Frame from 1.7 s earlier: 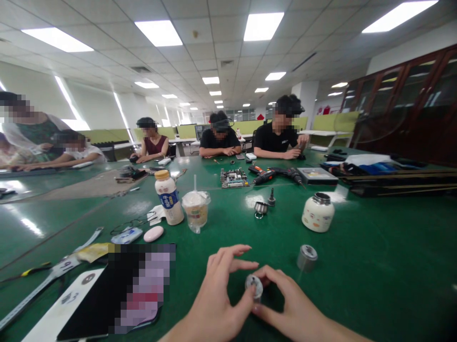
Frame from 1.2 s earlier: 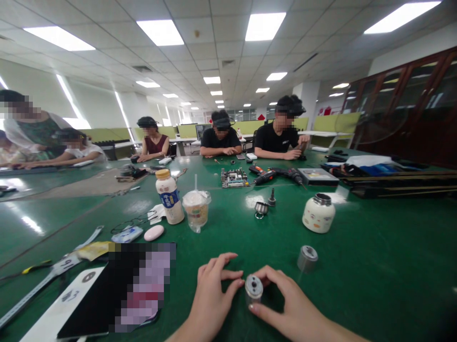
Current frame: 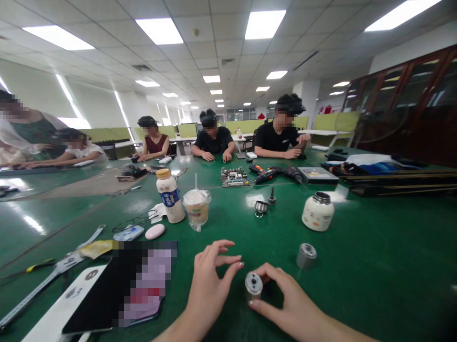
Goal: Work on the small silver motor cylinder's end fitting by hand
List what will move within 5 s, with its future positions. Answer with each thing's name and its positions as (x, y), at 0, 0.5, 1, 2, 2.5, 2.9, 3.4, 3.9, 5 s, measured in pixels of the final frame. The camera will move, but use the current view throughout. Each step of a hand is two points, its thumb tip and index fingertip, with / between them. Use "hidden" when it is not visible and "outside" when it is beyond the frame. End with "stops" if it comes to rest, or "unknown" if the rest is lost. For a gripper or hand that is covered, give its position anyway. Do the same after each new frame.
tiny dark screw: (242, 260) (253, 271) (254, 272) (254, 276) (253, 276) (251, 267) (256, 269) (257, 271) hidden
left hand: (238, 264)/(236, 249) (247, 271)/(243, 255) (250, 282)/(251, 255) (251, 279)/(248, 261) (247, 283)/(254, 256) (244, 268)/(242, 255) (249, 268)/(243, 252) (253, 286)/(248, 247) (258, 297)/(257, 272)
right hand: (253, 303)/(251, 287) (254, 304)/(252, 287) (253, 303)/(252, 287) (254, 303)/(252, 288) (253, 302)/(251, 286) (253, 303)/(251, 288) (258, 297)/(258, 284) (269, 294)/(261, 267) (270, 256)/(278, 257)

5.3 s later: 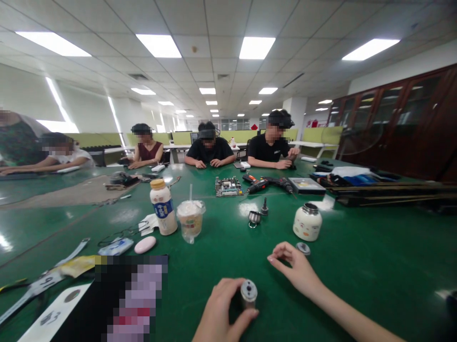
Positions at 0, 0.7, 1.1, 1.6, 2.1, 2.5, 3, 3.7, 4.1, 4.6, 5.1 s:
tiny dark screw: hidden (255, 272) (257, 269) (259, 265) (250, 280) (252, 283) (261, 279) (254, 280) (249, 280) (257, 266) (250, 280)
left hand: (251, 312)/(251, 286) (254, 314)/(257, 290) (256, 317)/(260, 292) (253, 314)/(255, 290) (253, 311)/(255, 285) stops
right hand: (267, 256)/(274, 256) (259, 274)/(266, 274) (254, 284)/(260, 281) (262, 271)/(268, 269) (253, 279)/(257, 279) (255, 279)/(261, 274) (263, 280)/(265, 277) (250, 284)/(254, 285) (251, 278)/(258, 274) (259, 268)/(265, 267) (254, 279)/(257, 277)

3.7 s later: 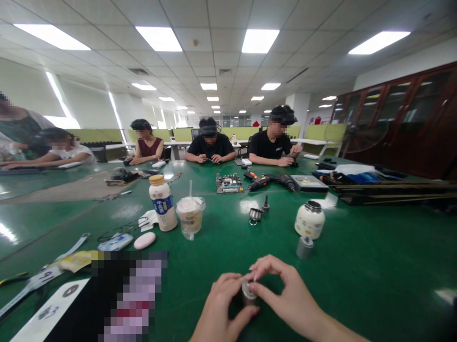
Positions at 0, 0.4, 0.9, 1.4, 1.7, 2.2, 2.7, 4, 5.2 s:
tiny dark screw: (255, 278) (250, 278) (257, 264) (250, 278) (247, 277) (242, 276) (237, 275) hidden hidden
left hand: (254, 310)/(256, 284) (253, 309)/(256, 282) (253, 310)/(254, 285) (254, 309)/(256, 284) (253, 309)/(256, 284) (250, 287)/(254, 281) (231, 277)/(235, 271) (248, 285)/(250, 260) (247, 287)/(250, 255)
right hand: (250, 282)/(255, 283) (252, 276)/(259, 272) (260, 266)/(266, 265) (254, 277)/(258, 275) (252, 278)/(258, 280) (254, 307)/(246, 276) (247, 308)/(242, 288) stops

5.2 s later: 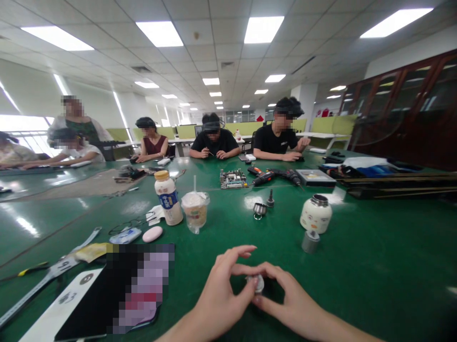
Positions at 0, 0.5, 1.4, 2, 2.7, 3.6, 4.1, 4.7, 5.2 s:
tiny dark screw: hidden (254, 275) (256, 268) (254, 265) (251, 261) (240, 262) hidden hidden (248, 260)
left hand: (252, 279)/(255, 249) (252, 278)/(252, 247) (250, 268)/(244, 246) (253, 275)/(248, 245) (245, 263)/(239, 244) (238, 266)/(234, 248) (250, 272)/(244, 250) (250, 282)/(253, 249) (242, 263)/(236, 242)

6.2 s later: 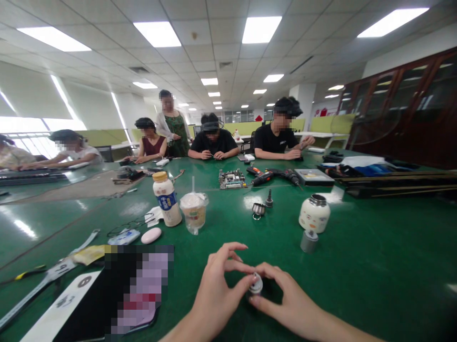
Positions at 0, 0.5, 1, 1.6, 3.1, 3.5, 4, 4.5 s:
tiny dark screw: (255, 274) hidden hidden hidden (242, 260) (240, 260) (246, 268) (253, 277)
left hand: (252, 275)/(246, 248) (248, 280)/(250, 251) (250, 282)/(252, 250) (234, 269)/(232, 251) (238, 264)/(233, 249) (238, 264)/(233, 247) (248, 279)/(250, 256) (254, 304)/(254, 275)
right hand: (253, 300)/(249, 282) (251, 300)/(249, 282) (252, 299)/(249, 281) (252, 300)/(247, 279) (251, 301)/(247, 281) (251, 301)/(247, 281) (251, 300)/(247, 283) (266, 288)/(256, 280)

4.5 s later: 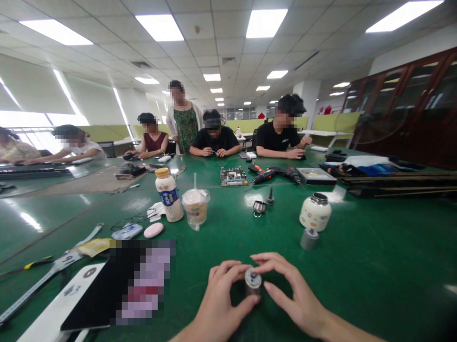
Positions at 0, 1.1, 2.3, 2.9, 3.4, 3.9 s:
tiny dark screw: (253, 273) (259, 256) hidden (263, 258) hidden hidden
right hand: (266, 283)/(256, 275) (262, 262)/(264, 263) (254, 272)/(257, 269) (265, 261)/(267, 263) (254, 273)/(256, 278) (256, 273)/(258, 276)

